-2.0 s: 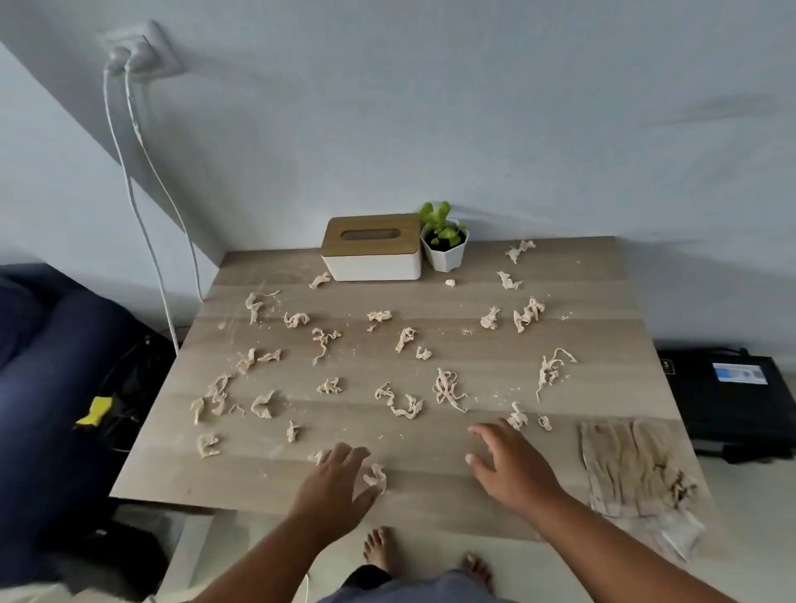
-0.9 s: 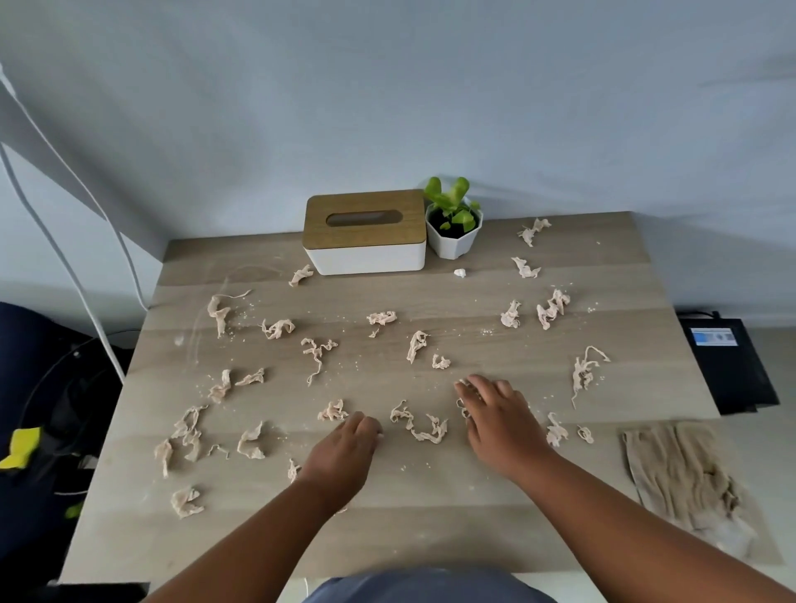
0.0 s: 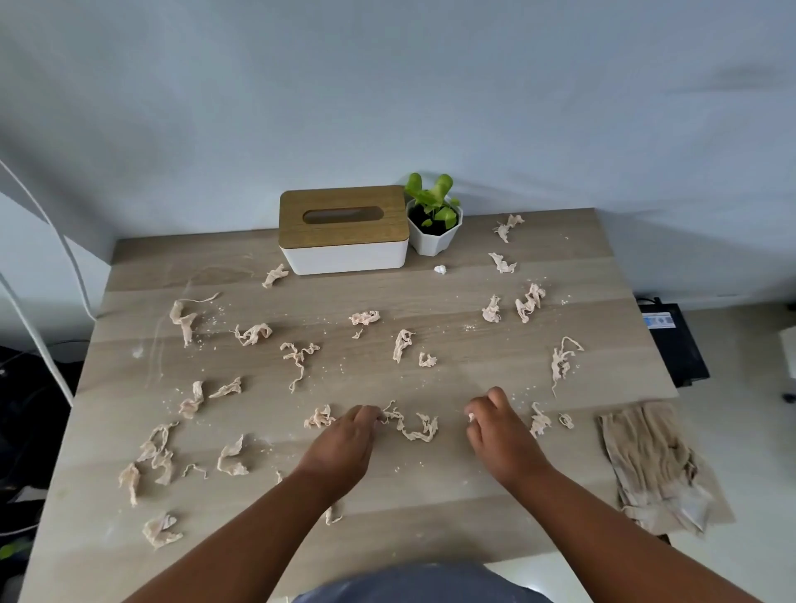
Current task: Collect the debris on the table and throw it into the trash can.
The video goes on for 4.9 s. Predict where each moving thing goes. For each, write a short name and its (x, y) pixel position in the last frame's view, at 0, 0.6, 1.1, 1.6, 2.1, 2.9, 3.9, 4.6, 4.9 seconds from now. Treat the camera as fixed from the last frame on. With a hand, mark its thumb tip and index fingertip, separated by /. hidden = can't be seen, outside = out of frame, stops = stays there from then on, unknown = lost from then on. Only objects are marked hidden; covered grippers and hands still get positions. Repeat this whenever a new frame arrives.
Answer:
left hand: (367, 426)/(378, 415) (415, 434)/(406, 416) (436, 442)/(397, 423) (432, 443)/(405, 431) (406, 445)/(408, 436) (438, 415)/(426, 426) (465, 397)/(434, 420) (456, 377)/(437, 376) (439, 364)/(406, 347)
right hand: (477, 425)/(472, 419) (519, 445)/(515, 451) (554, 441)/(554, 447) (527, 448)/(541, 418) (542, 457)/(547, 443) (568, 439)/(556, 417) (590, 418)/(571, 399) (576, 447)/(583, 437) (593, 443)/(585, 416)

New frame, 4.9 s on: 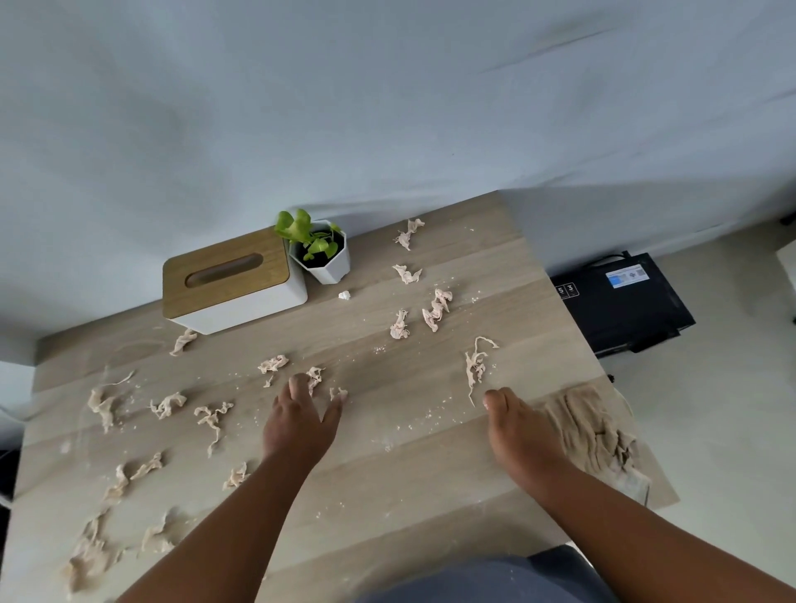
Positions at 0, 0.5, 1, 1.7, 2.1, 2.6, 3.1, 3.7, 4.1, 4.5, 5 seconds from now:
stringy beige paper scrap with loop: (476, 364) (477, 359) (476, 357) (477, 357) (475, 366) (471, 359) (452, 329) hidden hidden hidden hidden
large crumpled beige paper scrap: (437, 308) (437, 308) (437, 308) (437, 308) (437, 308) (437, 308) (437, 308) (439, 302) (434, 316) (435, 309) (425, 282)
left hand: (342, 399)/(309, 388) (344, 398)/(312, 386) (331, 389)/(319, 392) (326, 401)/(328, 397) (333, 407)/(337, 404) (348, 398)/(357, 386) (344, 345)/(350, 342) (350, 303)/(335, 295) (350, 300)/(341, 300) (341, 312)/(339, 312) (383, 322)/(376, 321)
right hand: (516, 445)/(501, 419) (474, 378)/(490, 373) (462, 378)/(486, 364) (489, 373)/(479, 349) (477, 369)/(482, 373) (479, 357)/(473, 348) (459, 320)/(463, 323) (420, 309)/(446, 288) (438, 322)/(448, 312) (454, 306)/(453, 307) (441, 282)/(436, 277)

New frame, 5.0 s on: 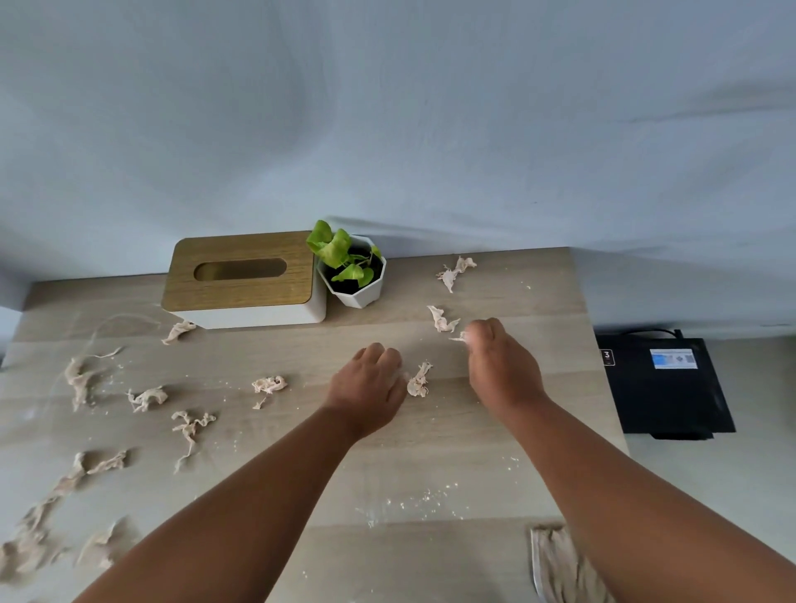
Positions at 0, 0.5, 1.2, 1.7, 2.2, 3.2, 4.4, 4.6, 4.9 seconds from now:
crumpled beige paper scrap: (418, 380) (423, 375) (393, 346) (395, 350) hidden hidden hidden hidden hidden
bent beige paper scrap: (443, 321) (440, 316) (448, 297) hidden hidden hidden hidden hidden hidden
crumpled beige paper scrap with tail: (267, 387) (267, 387) (267, 387) (267, 387) (287, 386) hidden hidden hidden hidden
left hand: (401, 375)/(393, 369) (418, 384)/(410, 376) (386, 342)/(378, 339) (390, 348)/(384, 343) (302, 373)/(280, 364) (283, 382)/(265, 415) (308, 458)/(325, 487) (351, 508)/(356, 518) (362, 534)/(370, 557)
right hand: (480, 346)/(475, 337) (435, 325)/(452, 306) (455, 303)/(460, 301) (440, 283)/(464, 267) (449, 275)/(465, 265) (463, 304)/(466, 302) (482, 443)/(483, 485) (486, 479)/(485, 515) (484, 543)/(474, 570)

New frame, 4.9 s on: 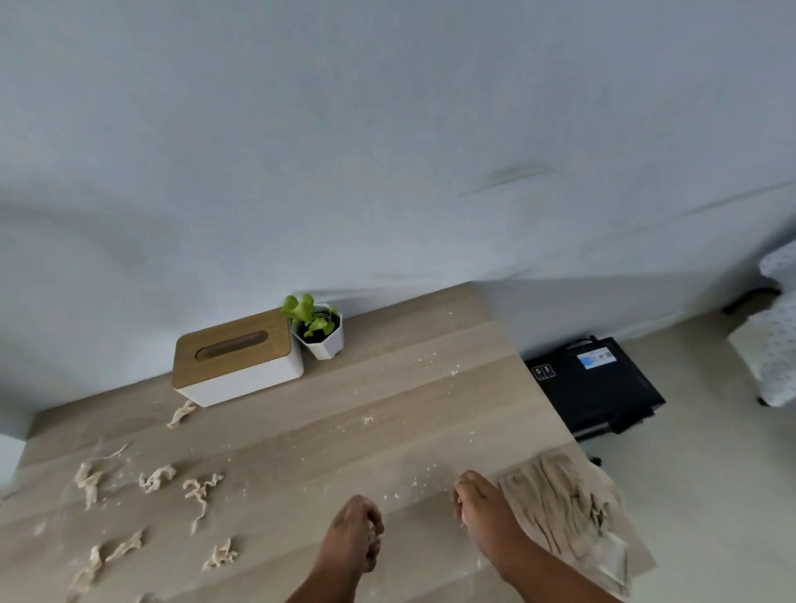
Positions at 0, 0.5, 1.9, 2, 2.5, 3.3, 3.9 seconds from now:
left hand: (367, 521)/(377, 531) (429, 547)/(435, 565) (696, 532)/(716, 544) (704, 543)/(723, 553) (678, 569)/(694, 571) (595, 530)/(595, 520) (587, 522)/(580, 513)
right hand: (462, 494)/(458, 511) (517, 558)/(506, 569) (768, 572)/(759, 573) (766, 575)/(756, 578) (718, 561)/(707, 559) (634, 536)/(631, 530) (617, 512)/(614, 512)

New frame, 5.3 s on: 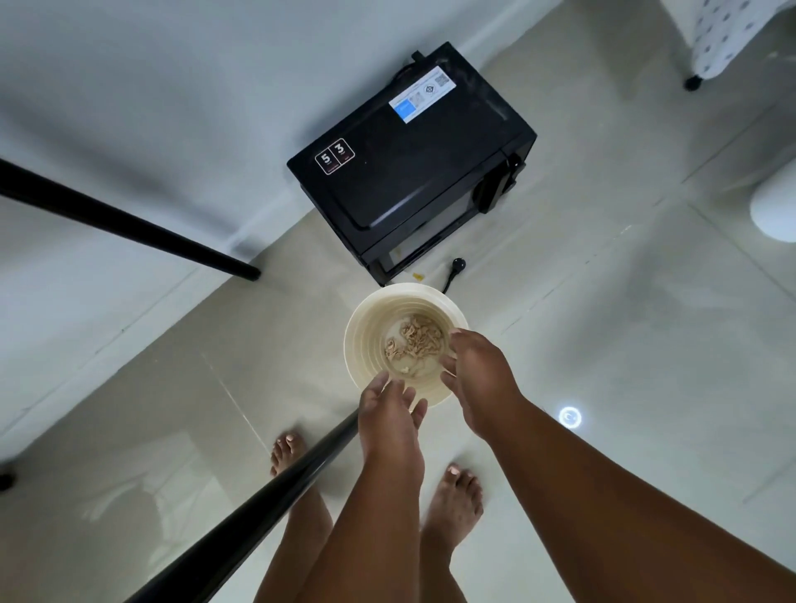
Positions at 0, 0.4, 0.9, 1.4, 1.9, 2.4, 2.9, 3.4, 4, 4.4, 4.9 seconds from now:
left hand: (398, 384)/(388, 371) (423, 426)/(406, 404) outside unknown
right hand: (451, 336)/(443, 340) (498, 384)/(483, 370) (192, 569)/(164, 531) unknown

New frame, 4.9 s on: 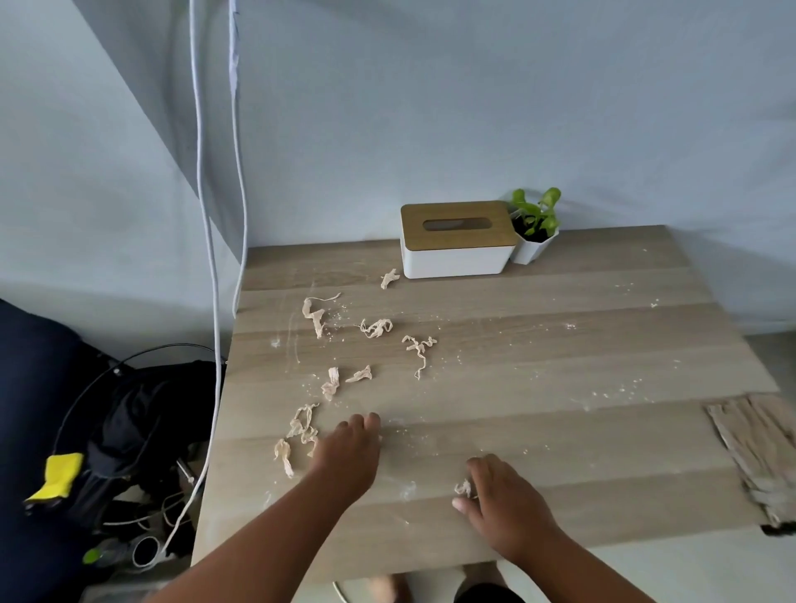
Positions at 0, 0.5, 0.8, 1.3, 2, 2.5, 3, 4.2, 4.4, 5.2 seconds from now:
long branched beige paper scrap: (419, 351) (419, 351) (419, 351) (419, 351) (419, 351) (419, 351) (418, 348) (415, 377) hidden hidden
left hand: (375, 435)/(368, 423) (369, 431)/(360, 439) (313, 436)/(315, 456) (304, 483)/(297, 485) (324, 485)/(325, 462) (342, 473)/(335, 463) (345, 445)/(344, 448) (268, 462)/(263, 468) (272, 453)/(267, 461) (269, 446)/(271, 444)
right hand: (454, 501)/(470, 473) (463, 445)/(473, 452) (452, 418)/(450, 428) (434, 402)/(429, 410) (442, 387)/(443, 399) (437, 372)/(431, 376) (413, 349)/(432, 340) (416, 371)/(426, 386) (410, 393)/(432, 396) (391, 397)/(419, 404)

